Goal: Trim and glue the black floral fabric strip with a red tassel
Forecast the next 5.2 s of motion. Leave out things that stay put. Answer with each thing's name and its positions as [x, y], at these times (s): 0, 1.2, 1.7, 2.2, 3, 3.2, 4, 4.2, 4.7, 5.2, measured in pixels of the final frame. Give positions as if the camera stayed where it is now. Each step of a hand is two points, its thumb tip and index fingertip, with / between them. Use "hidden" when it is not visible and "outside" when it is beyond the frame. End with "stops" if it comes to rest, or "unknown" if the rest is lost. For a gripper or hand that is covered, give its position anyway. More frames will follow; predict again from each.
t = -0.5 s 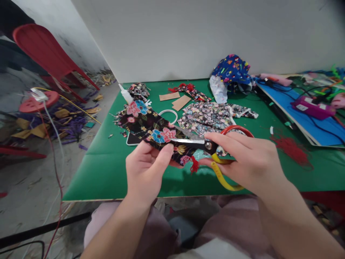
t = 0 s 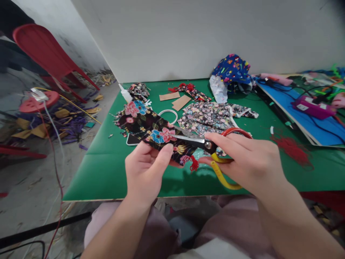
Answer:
black floral fabric strip with red tassel: [153, 132] [142, 130] [147, 131] [150, 131] [151, 131] [142, 128] [134, 131] [136, 130] [142, 128] [136, 130]
scissors with red and yellow handles: [211, 147] [211, 147] [209, 146] [209, 146] [210, 143] [230, 135] [211, 148] [212, 146] [218, 138] [211, 151]
left hand: [170, 145]/[170, 139] [161, 143]/[161, 142] [164, 144]/[163, 142] [164, 144]/[166, 141] [164, 143]/[164, 141] [159, 142]/[158, 139] [158, 144]/[156, 142] [158, 144]/[157, 140] [158, 141]/[158, 139] [157, 143]/[154, 137]
right hand: [210, 152]/[210, 137] [209, 152]/[210, 131] [212, 151]/[208, 132] [209, 153]/[208, 133] [212, 147]/[209, 132] [204, 155]/[220, 127] [204, 154]/[208, 132] [204, 153]/[207, 131] [204, 155]/[212, 129] [200, 174]/[204, 139]

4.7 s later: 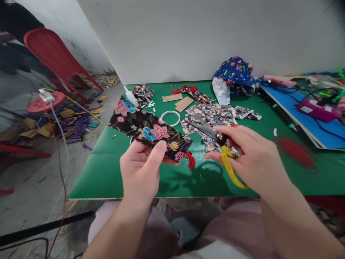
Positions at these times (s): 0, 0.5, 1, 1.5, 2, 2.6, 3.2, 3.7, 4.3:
black floral fabric strip with red tassel: [148, 129] [143, 131] [141, 134] [141, 134] [151, 134] [152, 134] [148, 133] [150, 135] [152, 135]
scissors with red and yellow handles: [222, 140] [215, 152] [218, 154] [220, 153] [218, 152] [214, 150] stops
left hand: [164, 142]/[163, 140] [162, 143]/[160, 137] [162, 141]/[159, 136] [164, 147]/[162, 141] [168, 148]/[168, 145] [167, 149]/[165, 143] [167, 146]/[162, 142] [170, 146]/[164, 143] [171, 146]/[166, 144]
right hand: [207, 156]/[215, 130] [204, 175]/[208, 140] [205, 175]/[212, 139] [213, 160]/[217, 137] [217, 155]/[218, 133] [211, 156]/[213, 132] [214, 153]/[215, 125] [212, 154]/[213, 127] [220, 149]/[211, 128]

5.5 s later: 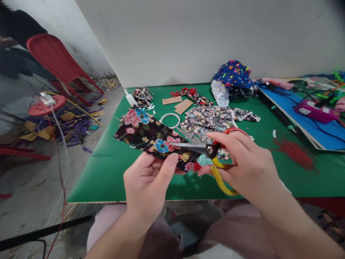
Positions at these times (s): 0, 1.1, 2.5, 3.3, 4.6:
black floral fabric strip with red tassel: [156, 140] [162, 139] [159, 146] [170, 148] [171, 147]
scissors with red and yellow handles: [212, 151] [211, 152] [222, 146] [224, 151] [216, 153]
left hand: [176, 152]/[173, 150] [177, 154]/[178, 149] [173, 155]/[172, 150] [177, 164]/[175, 166] [186, 162]/[184, 159]
right hand: [209, 157]/[211, 135] [204, 159]/[209, 140] [212, 160]/[218, 131] [232, 155]/[228, 118] [227, 154]/[218, 133]

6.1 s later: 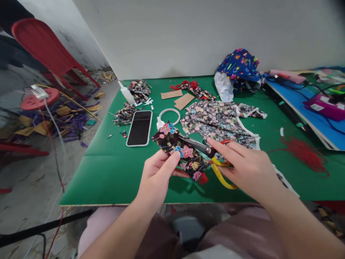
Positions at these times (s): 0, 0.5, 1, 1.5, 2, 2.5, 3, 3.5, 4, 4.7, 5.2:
black floral fabric strip with red tassel: [180, 151] [177, 154] [179, 154] [183, 154] [185, 155] [185, 155] [182, 152] [192, 162] [175, 144] [158, 155] [159, 154]
scissors with red and yellow handles: [211, 152] [219, 152] [209, 157] [208, 158] [208, 158] [208, 158] [211, 158] [235, 139] [233, 152] [214, 176] [216, 178]
left hand: [180, 153]/[183, 157] [179, 156]/[182, 157] [181, 157]/[184, 159] [185, 158]/[187, 159] [186, 159]/[189, 158] [186, 159]/[188, 157] [181, 157]/[185, 156] [179, 164]/[190, 152] [181, 151]/[170, 133] [173, 162]/[162, 160] [177, 161]/[164, 160]
right hand: [218, 158]/[210, 141] [208, 165]/[214, 147] [213, 168]/[208, 149] [213, 167]/[208, 149] [211, 169]/[208, 151] [212, 166]/[210, 153] [212, 167]/[211, 151] [225, 156]/[229, 133] [229, 178]/[228, 156] [211, 205]/[218, 161] [213, 204]/[221, 165]

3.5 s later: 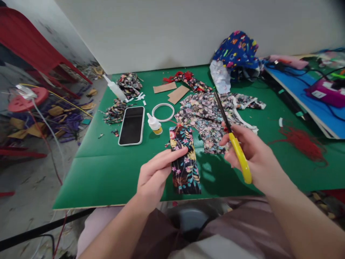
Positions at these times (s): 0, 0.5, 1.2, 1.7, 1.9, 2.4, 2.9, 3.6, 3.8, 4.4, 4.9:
black floral fabric strip with red tassel: [184, 160] [164, 143] [142, 158] [143, 157] [144, 157] [147, 159] [148, 159] [147, 158] [146, 157] [144, 155] [143, 155]
scissors with red and yellow handles: [230, 134] [229, 148] [209, 174] [210, 176] [211, 178] stops
left hand: [170, 163]/[182, 150] [171, 151]/[158, 131] [159, 165]/[148, 162] [163, 164]/[150, 162] [165, 164]/[152, 164] [166, 167]/[154, 165] [165, 166]/[156, 165] [164, 166]/[156, 164] [164, 167]/[155, 162] [163, 165]/[152, 162] [163, 164]/[150, 161]
right hand: [219, 153]/[225, 127] [223, 177]/[223, 152] [205, 204]/[213, 158] [207, 203]/[215, 162] [207, 198]/[216, 165] [206, 200]/[216, 166] [206, 203]/[216, 169] [206, 203]/[216, 171] [206, 201]/[217, 173] [206, 194]/[219, 175] [208, 193]/[223, 178]

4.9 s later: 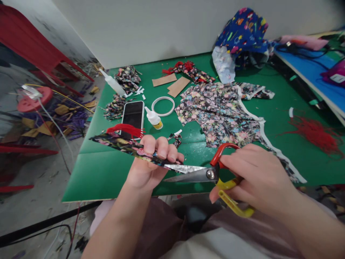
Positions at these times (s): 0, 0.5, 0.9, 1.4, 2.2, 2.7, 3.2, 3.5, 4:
black floral fabric strip with red tassel: [137, 150] [135, 149] [143, 153] [144, 153] [144, 151] [140, 151] [143, 154] stops
scissors with red and yellow handles: [213, 174] [218, 175] [216, 174] [215, 175] [215, 175] [229, 167] [217, 174] stops
left hand: [158, 159]/[146, 157] [161, 159]/[147, 154] [162, 162]/[151, 159] [163, 155]/[153, 159] [163, 158]/[154, 156] [162, 160]/[147, 156] [163, 162]/[153, 160] [164, 161]/[155, 158] [169, 156]/[156, 157]
right hand: [210, 189]/[226, 173] [209, 205]/[224, 168] [206, 196]/[224, 170] [207, 194]/[227, 172] [205, 188]/[232, 177] [213, 182]/[229, 165] [207, 199]/[228, 171] [207, 202]/[227, 170] [211, 179]/[232, 175]

